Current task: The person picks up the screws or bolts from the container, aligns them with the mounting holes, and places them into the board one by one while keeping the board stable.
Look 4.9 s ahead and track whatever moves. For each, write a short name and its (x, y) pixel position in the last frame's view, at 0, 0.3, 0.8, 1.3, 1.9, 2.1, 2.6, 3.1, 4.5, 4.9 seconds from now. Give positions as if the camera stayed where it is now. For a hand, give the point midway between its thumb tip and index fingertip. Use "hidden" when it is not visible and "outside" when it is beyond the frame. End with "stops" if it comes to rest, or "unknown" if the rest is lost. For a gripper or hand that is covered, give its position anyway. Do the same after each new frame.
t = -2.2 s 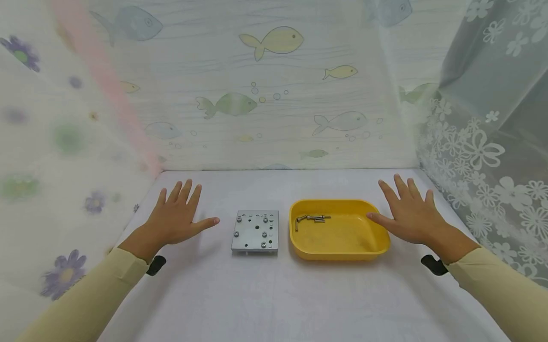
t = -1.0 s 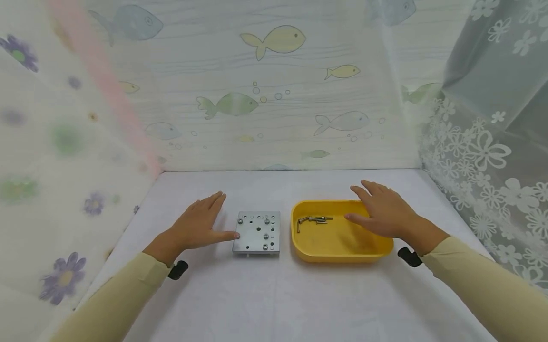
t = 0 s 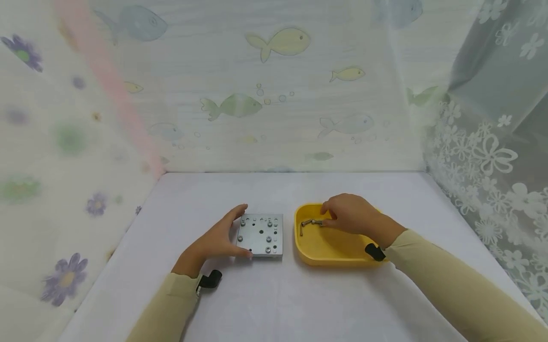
small silver screw: (316, 221) (316, 221) (316, 221) (313, 220) (313, 218) (313, 214) (309, 209) (291, 209) (261, 229) (262, 229)
right hand: (321, 221) (314, 224) (309, 225) (311, 225) (311, 219) (311, 214) (305, 205) (289, 206) (257, 226) (259, 226)

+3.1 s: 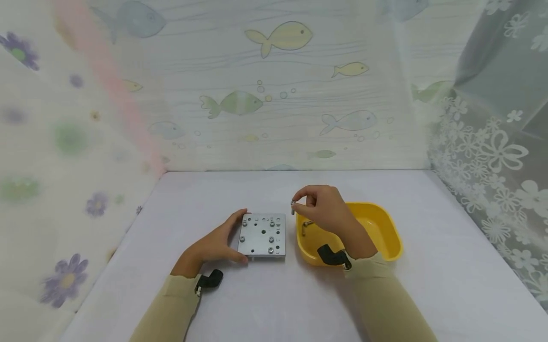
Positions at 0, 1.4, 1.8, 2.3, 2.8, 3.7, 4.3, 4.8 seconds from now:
small silver screw: (293, 208) (263, 228) stops
right hand: (291, 205) (259, 226) (260, 226) (262, 229) (262, 231) (267, 222) (295, 208) (304, 219)

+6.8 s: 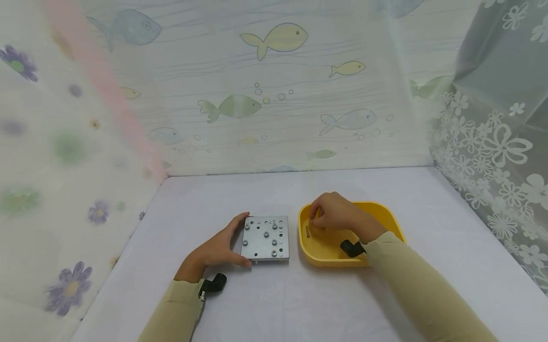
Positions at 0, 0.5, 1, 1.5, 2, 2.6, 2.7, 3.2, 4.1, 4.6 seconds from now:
small silver screw: (312, 219) (311, 215) (310, 212) (306, 212) (296, 221) (283, 235) (282, 239) (280, 244) stops
right hand: (309, 223) (308, 216) (306, 212) (303, 212) (294, 220) (282, 234) (280, 236) (278, 242) stops

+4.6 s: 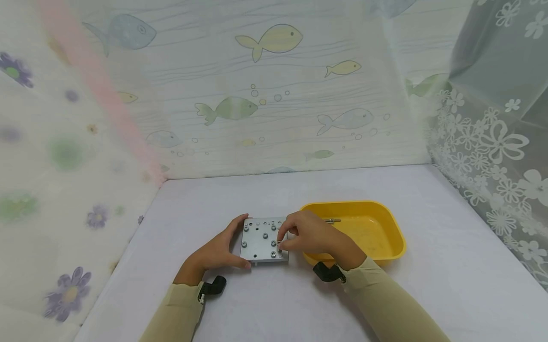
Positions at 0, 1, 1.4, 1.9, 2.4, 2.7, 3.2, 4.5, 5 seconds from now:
right hand: (277, 245) (278, 247) (278, 249) (278, 251) (277, 251) (278, 250) (277, 246) (321, 218) (323, 222)

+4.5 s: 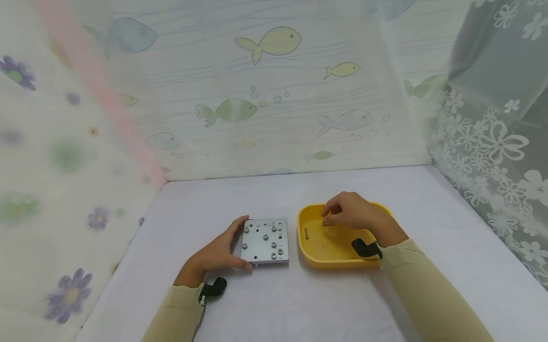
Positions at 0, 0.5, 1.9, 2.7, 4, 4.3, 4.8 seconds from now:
small silver screw: (327, 224) (327, 224) (319, 227) (319, 226) (307, 219) (307, 216) (290, 227)
right hand: (322, 219) (323, 223) (317, 230) (317, 230) (306, 218) (305, 215) (289, 227)

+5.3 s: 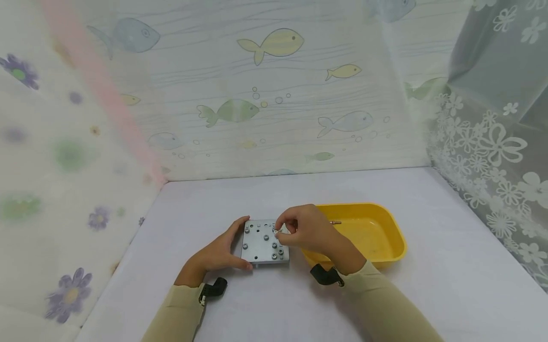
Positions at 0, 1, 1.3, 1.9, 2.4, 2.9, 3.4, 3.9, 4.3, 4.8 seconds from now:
small silver screw: (277, 234) (262, 245) (259, 249) (256, 253) stops
right hand: (275, 234) (260, 245) (256, 248) (254, 253) (252, 254) (254, 253) (253, 255) stops

